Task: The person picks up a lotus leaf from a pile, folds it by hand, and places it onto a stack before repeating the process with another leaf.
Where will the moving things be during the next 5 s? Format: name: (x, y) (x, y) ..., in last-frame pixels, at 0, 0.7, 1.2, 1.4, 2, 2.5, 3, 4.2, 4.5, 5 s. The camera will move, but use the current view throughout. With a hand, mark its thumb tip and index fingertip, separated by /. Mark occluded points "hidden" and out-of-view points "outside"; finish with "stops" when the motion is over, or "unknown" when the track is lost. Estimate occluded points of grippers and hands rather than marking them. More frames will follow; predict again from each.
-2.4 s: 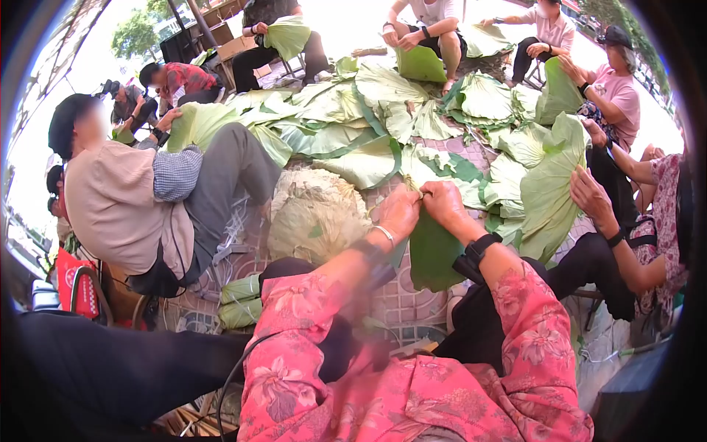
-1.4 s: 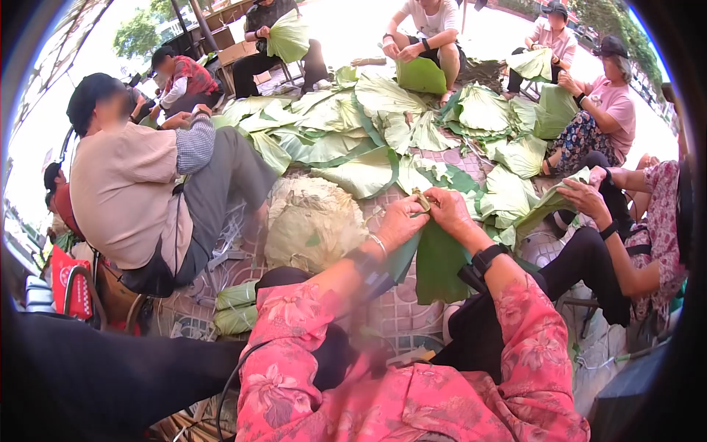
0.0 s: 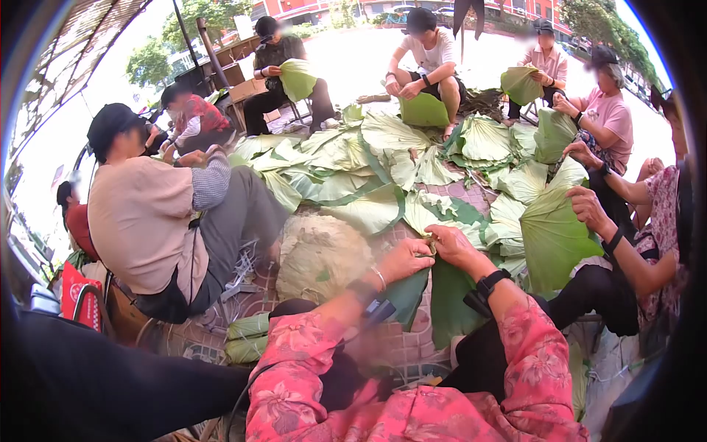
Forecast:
green lotus leaf with pale underside: (442, 296) (433, 296) (429, 282) (431, 279) (435, 258) (429, 263) (390, 242) (426, 274) (426, 275) (425, 280)
left hand: (430, 264)/(429, 260) (427, 264)/(428, 257) (414, 245)/(414, 239) (422, 247)/(422, 247) (363, 208)/(359, 210) (355, 204)/(360, 204) (409, 222)/(407, 220) (416, 229)/(413, 226) (416, 222)/(414, 221) (419, 233)/(418, 234)
right hand: (436, 239)/(429, 235) (434, 242)/(428, 237) (443, 229)/(437, 220) (447, 222)/(440, 209) (466, 211)/(459, 192) (468, 213)/(460, 193) (429, 242)/(428, 226) (430, 229)/(425, 223) (424, 230)/(423, 222) (428, 229)/(426, 229)

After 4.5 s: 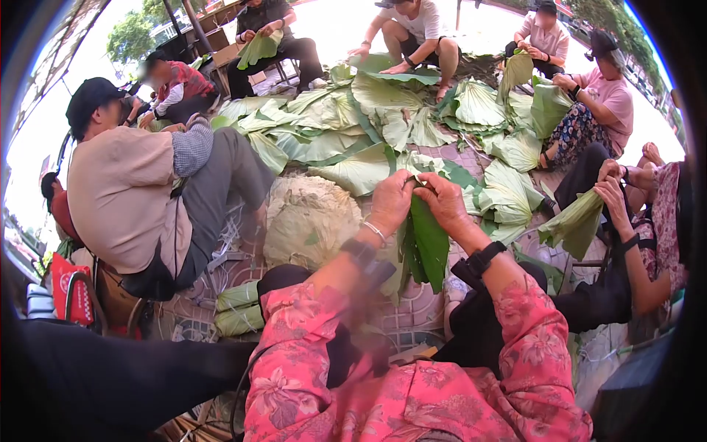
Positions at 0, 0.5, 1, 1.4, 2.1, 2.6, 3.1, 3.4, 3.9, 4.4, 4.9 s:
left hand: (413, 180)/(411, 179) (416, 192)/(414, 193) (417, 186)/(411, 189) (419, 197)/(413, 194) (407, 191)/(415, 188) (417, 186)/(416, 185) (420, 184)/(418, 183) (420, 187)/(417, 186) (417, 196)/(417, 193) (414, 194)/(411, 186) (414, 201)/(413, 192)
right hand: (422, 188)/(421, 180) (426, 188)/(424, 187) (424, 189)/(422, 187) (424, 197)/(420, 190) (428, 192)/(425, 185) (431, 189)/(427, 181) (427, 186)/(425, 187) (427, 196)/(427, 190) (428, 196)/(425, 191) (424, 196)/(424, 195) (423, 200)/(421, 195)

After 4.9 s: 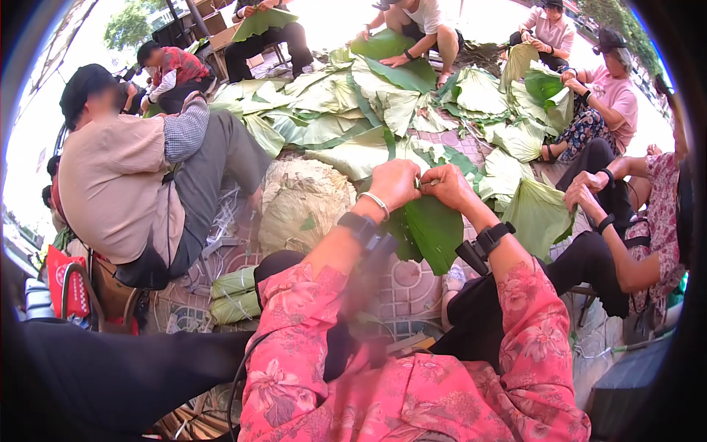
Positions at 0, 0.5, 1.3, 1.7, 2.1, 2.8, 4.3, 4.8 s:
green lotus leaf with pale underside: (429, 230) (429, 235) (430, 232) (436, 228) (436, 230) (420, 248) (428, 241) (431, 242)
left hand: (415, 189)/(414, 179) (412, 186)/(413, 182) (415, 187)/(415, 181) (399, 182)/(401, 171) (406, 192)/(406, 188) (400, 206)/(405, 195) (408, 206)/(407, 205) (409, 210)/(409, 208)
right hand: (424, 188)/(422, 183) (423, 192)/(423, 186) (425, 189)/(424, 188) (428, 190)/(427, 189) (427, 193)/(426, 192) (419, 222)/(421, 214) (417, 205)/(415, 204) (422, 206)/(419, 204)

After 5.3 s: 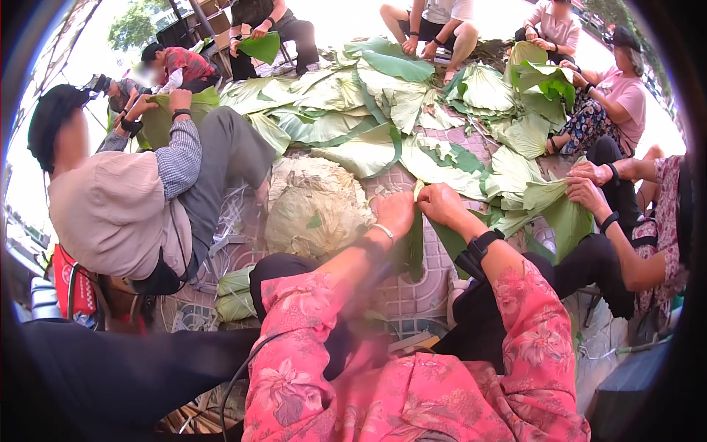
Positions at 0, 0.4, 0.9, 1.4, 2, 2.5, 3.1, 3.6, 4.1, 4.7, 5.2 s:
green lotus leaf with pale underside: (440, 239) (436, 243) (417, 250) (435, 241) (414, 251) (439, 245) (440, 245) (444, 248) (436, 251) stops
left hand: (411, 205)/(407, 204) (414, 202)/(412, 207) (413, 206)/(406, 207) (411, 197)/(408, 203) (416, 195)/(410, 197) (416, 198)/(413, 201) (413, 201)/(413, 201) (413, 198)/(412, 197) (410, 203)/(407, 202) (410, 202)/(406, 200) (408, 192)/(410, 183)

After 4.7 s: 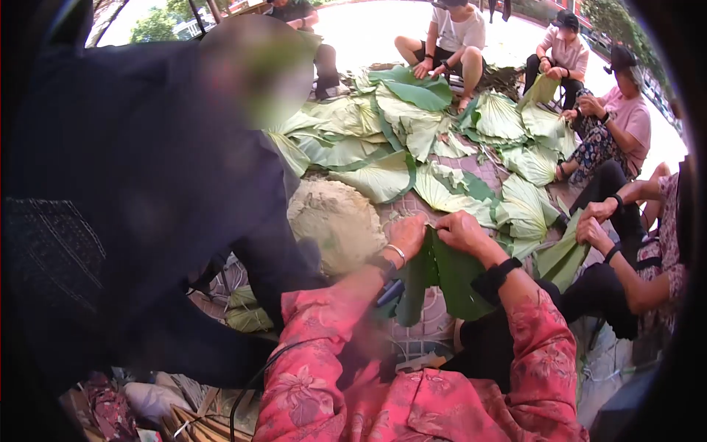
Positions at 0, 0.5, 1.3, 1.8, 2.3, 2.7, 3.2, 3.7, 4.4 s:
green lotus leaf with pale underside: (440, 272) (445, 269) (429, 278) (438, 270) (419, 287) (440, 229) (448, 255) (453, 260) (566, 264)
left hand: (423, 226)/(420, 225) (422, 217)/(424, 209) (432, 243)/(434, 239) (436, 248)/(436, 245) (431, 247)/(430, 246) (417, 201)/(413, 198) (442, 209)/(441, 206) (444, 217)/(449, 214) (451, 212)/(452, 206)
right hand: (442, 232)/(439, 230) (443, 239)/(447, 229) (454, 233)/(452, 231) (450, 245)/(448, 244) (451, 249)/(453, 248) (478, 237)/(476, 233) (453, 229)/(451, 219) (455, 218)/(456, 206) (590, 246)/(596, 239)

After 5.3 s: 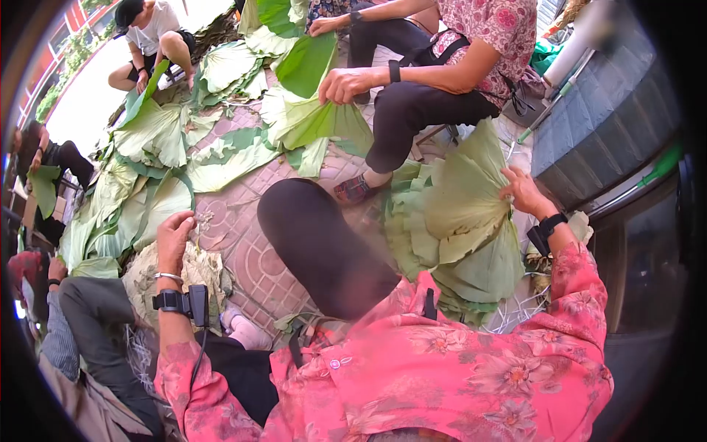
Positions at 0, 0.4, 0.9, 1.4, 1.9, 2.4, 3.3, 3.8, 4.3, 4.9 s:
green lotus leaf with pale underside: (470, 204) (433, 238) (299, 244) hidden hidden hidden hidden hidden hidden hidden
fan-shaped lotus leaf with dark rim: (164, 208) (164, 208) (164, 208) (164, 208) (167, 207) (174, 188) (154, 200) (182, 219) (201, 223) (218, 236)
left hand: (190, 219)/(193, 214) (210, 220)/(212, 214) (198, 238)/(197, 236) (169, 226)/(160, 228) (161, 218)/(149, 223) (183, 194)/(178, 190) (111, 211)/(111, 204) (157, 213)/(145, 206) (172, 194)/(168, 185) (173, 202)/(174, 194)
right hand: (517, 200)/(504, 198) (429, 178)/(420, 173) (206, 214)/(192, 214) (195, 206)/(189, 200) (189, 195)/(183, 191) (194, 200)/(187, 195) (214, 120)/(197, 80) (168, 144)/(167, 155) (177, 198)/(167, 186) (174, 195)/(177, 190)

